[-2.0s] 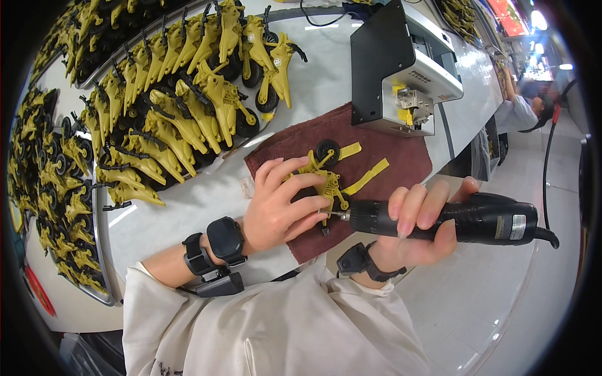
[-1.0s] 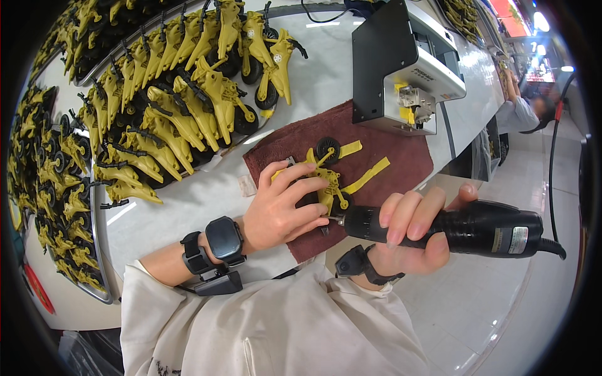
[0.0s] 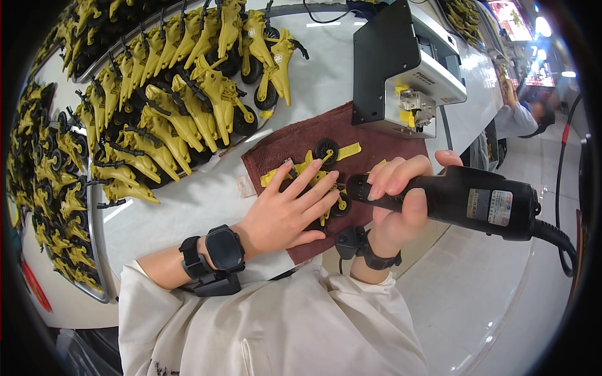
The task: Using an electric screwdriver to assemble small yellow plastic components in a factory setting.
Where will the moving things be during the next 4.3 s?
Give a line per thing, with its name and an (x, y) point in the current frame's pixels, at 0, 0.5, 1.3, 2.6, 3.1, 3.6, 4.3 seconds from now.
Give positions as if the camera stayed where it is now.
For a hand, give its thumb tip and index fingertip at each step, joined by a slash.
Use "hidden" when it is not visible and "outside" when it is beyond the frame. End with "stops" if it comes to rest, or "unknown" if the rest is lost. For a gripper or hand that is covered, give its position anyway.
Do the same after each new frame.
black electric screwdriver: (442, 198) (430, 221) (454, 236) (502, 143) (455, 167) (443, 138) (497, 152)
right hand: (423, 200)/(446, 142) (363, 215)/(414, 173) (437, 245)/(482, 180) (485, 122)/(503, 114) (407, 143)/(446, 112) (368, 130)/(403, 99) (480, 131)/(497, 115)

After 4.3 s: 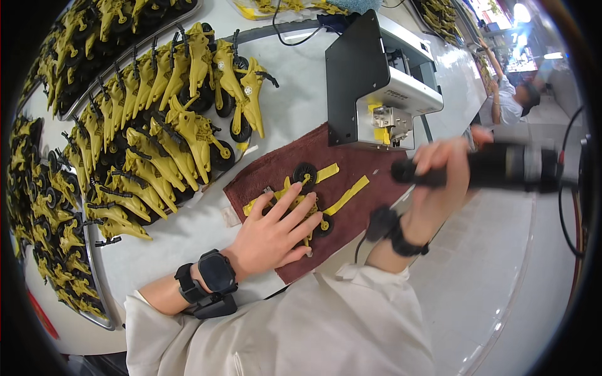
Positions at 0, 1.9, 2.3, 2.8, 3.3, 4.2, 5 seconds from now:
black electric screwdriver: (478, 167) (418, 282) (404, 288) (394, 272) (424, 199) (428, 224) (488, 144)
yellow toy motorcycle: (298, 203) (303, 205) (303, 206) (293, 200) (54, 295) hidden hidden
yellow toy motorcycle: (250, 97) (250, 97) (250, 97) (250, 97) (250, 97) (249, 69) (305, 201)
left hand: (306, 249)/(320, 216) (306, 249)/(323, 214) (305, 250)/(323, 216) (305, 245)/(314, 213) (66, 289)/(34, 273) (261, 114)/(279, 81) (317, 242)/(320, 197)
right hand: (458, 149)/(477, 126) (442, 310)/(437, 238) (416, 321)/(403, 253) (412, 313)/(397, 243) (457, 220)/(437, 163) (439, 254)/(436, 186) (528, 174)/(491, 105)

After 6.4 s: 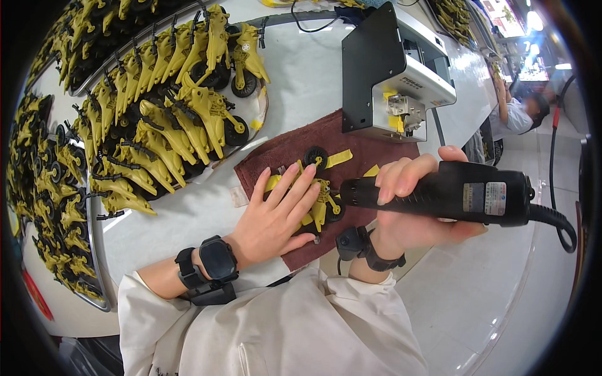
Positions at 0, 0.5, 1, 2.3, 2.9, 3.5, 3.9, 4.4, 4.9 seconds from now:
black electric screwdriver: (437, 193) (440, 200) (447, 237) (437, 210) (426, 201) (502, 169) (453, 233) (419, 208) (469, 227)
left hand: (310, 238)/(316, 186) (316, 230)/(317, 181) (312, 212)/(314, 204) (315, 245)/(326, 201) (317, 247)/(325, 201) (313, 244)/(328, 202) (313, 246)/(333, 207) unknown
right hand: (488, 238)/(448, 139) (488, 251)/(457, 150) (497, 293)/(493, 193) (481, 257)/(459, 162) (449, 278)/(428, 156) (543, 225)/(525, 131) (485, 304)/(486, 183) (457, 274)/(426, 153) (491, 308)/(503, 195)

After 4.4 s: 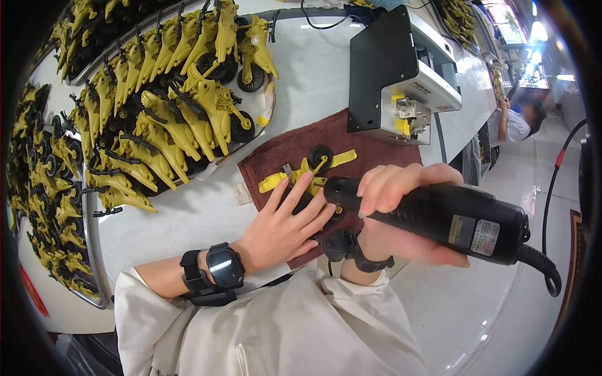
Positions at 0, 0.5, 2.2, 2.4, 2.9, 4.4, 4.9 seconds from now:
black electric screwdriver: (428, 213) (472, 233) (435, 219) (434, 225) (439, 239) (452, 241) (453, 241)
right hand: (460, 277)/(438, 161) (489, 310)/(506, 205) (501, 242)/(482, 174) (499, 247)/(482, 183) (497, 263)/(475, 202) (505, 261)/(505, 213) (507, 263)/(507, 216)

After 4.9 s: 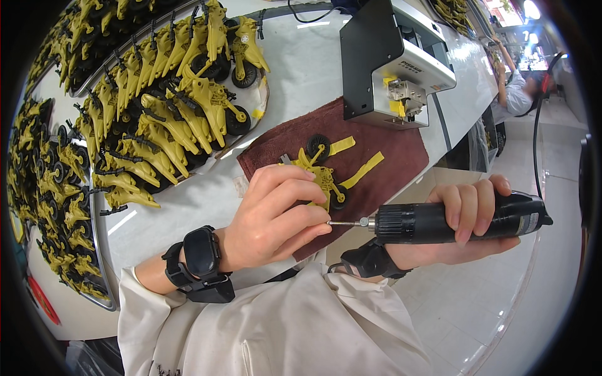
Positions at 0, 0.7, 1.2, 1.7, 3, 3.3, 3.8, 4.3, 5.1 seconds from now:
black electric screwdriver: (458, 219) (449, 146) (429, 122) (419, 127) (449, 235) (439, 222) (463, 204) (469, 199) (408, 256)
left hand: (324, 228)/(322, 216) (322, 227)/(333, 174) (320, 224)/(334, 175) (317, 225)/(333, 175) (319, 226)/(337, 193) (318, 224)/(334, 191) (319, 223)/(337, 191) (319, 223)/(337, 190) (311, 221)/(336, 189)
right hand: (518, 239)/(512, 186) (508, 203)/(460, 92) (494, 172)/(418, 69) (482, 190)/(406, 85) (478, 298)/(468, 191) (458, 288)/(442, 182) (492, 272)/(474, 170) (509, 257)/(487, 154) (408, 318)/(394, 227)

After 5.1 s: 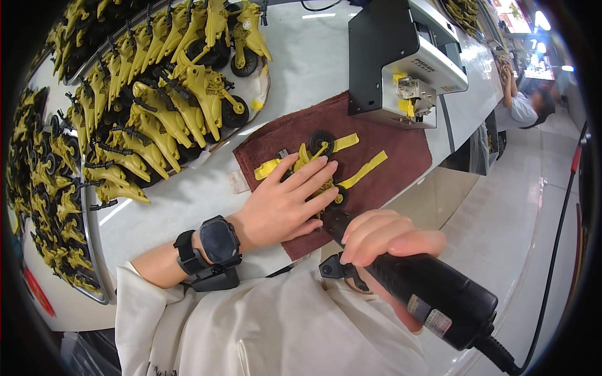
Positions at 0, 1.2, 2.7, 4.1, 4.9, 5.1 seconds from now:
black electric screwdriver: (411, 274) (459, 226) (514, 128) (443, 186) (460, 208) (448, 195)
yellow toy motorcycle: (207, 91) hidden (312, 169) stops
left hand: (308, 222)/(336, 191) (242, 189)/(246, 90) (322, 217)/(328, 166) (313, 227)/(329, 181) (312, 226)/(327, 182) (312, 227)/(326, 189)
right hand: (405, 335)/(400, 245) (501, 256)/(493, 206) (554, 164)/(509, 84) (453, 272)/(431, 146) (491, 303)/(479, 127) (482, 285)/(454, 119)

